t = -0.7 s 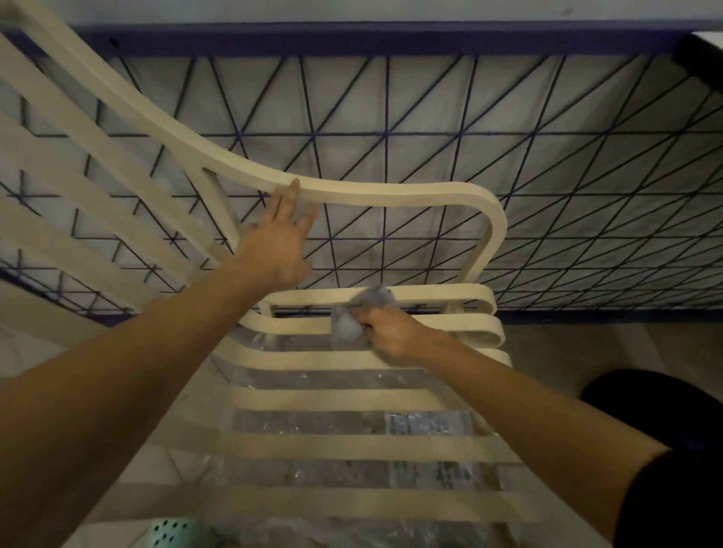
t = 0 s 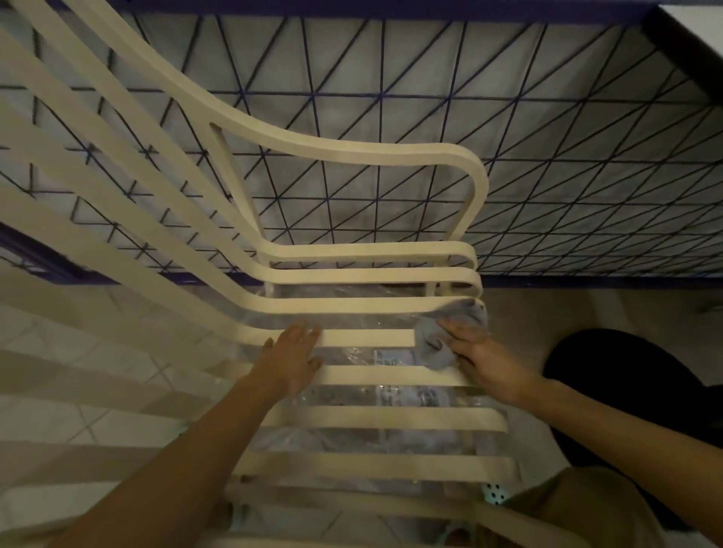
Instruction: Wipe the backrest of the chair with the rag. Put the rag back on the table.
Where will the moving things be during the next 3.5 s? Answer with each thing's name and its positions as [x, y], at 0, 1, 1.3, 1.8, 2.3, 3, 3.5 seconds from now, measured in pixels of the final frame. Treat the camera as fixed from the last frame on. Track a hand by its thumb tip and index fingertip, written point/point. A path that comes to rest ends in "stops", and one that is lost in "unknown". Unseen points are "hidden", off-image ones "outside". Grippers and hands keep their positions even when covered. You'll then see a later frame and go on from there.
gray rag: [446, 332] [384, 373] [375, 399] [445, 515] [599, 240] outside outside
left hand: [320, 353]/[317, 320] [355, 388]/[357, 371] [356, 409]/[353, 377] [348, 470]/[360, 430] [571, 241]/[532, 178] outside outside
right hand: [446, 354]/[432, 333] [399, 386]/[382, 369] [429, 379]/[397, 380] [537, 547]/[487, 464] [698, 190]/[661, 194] outside outside

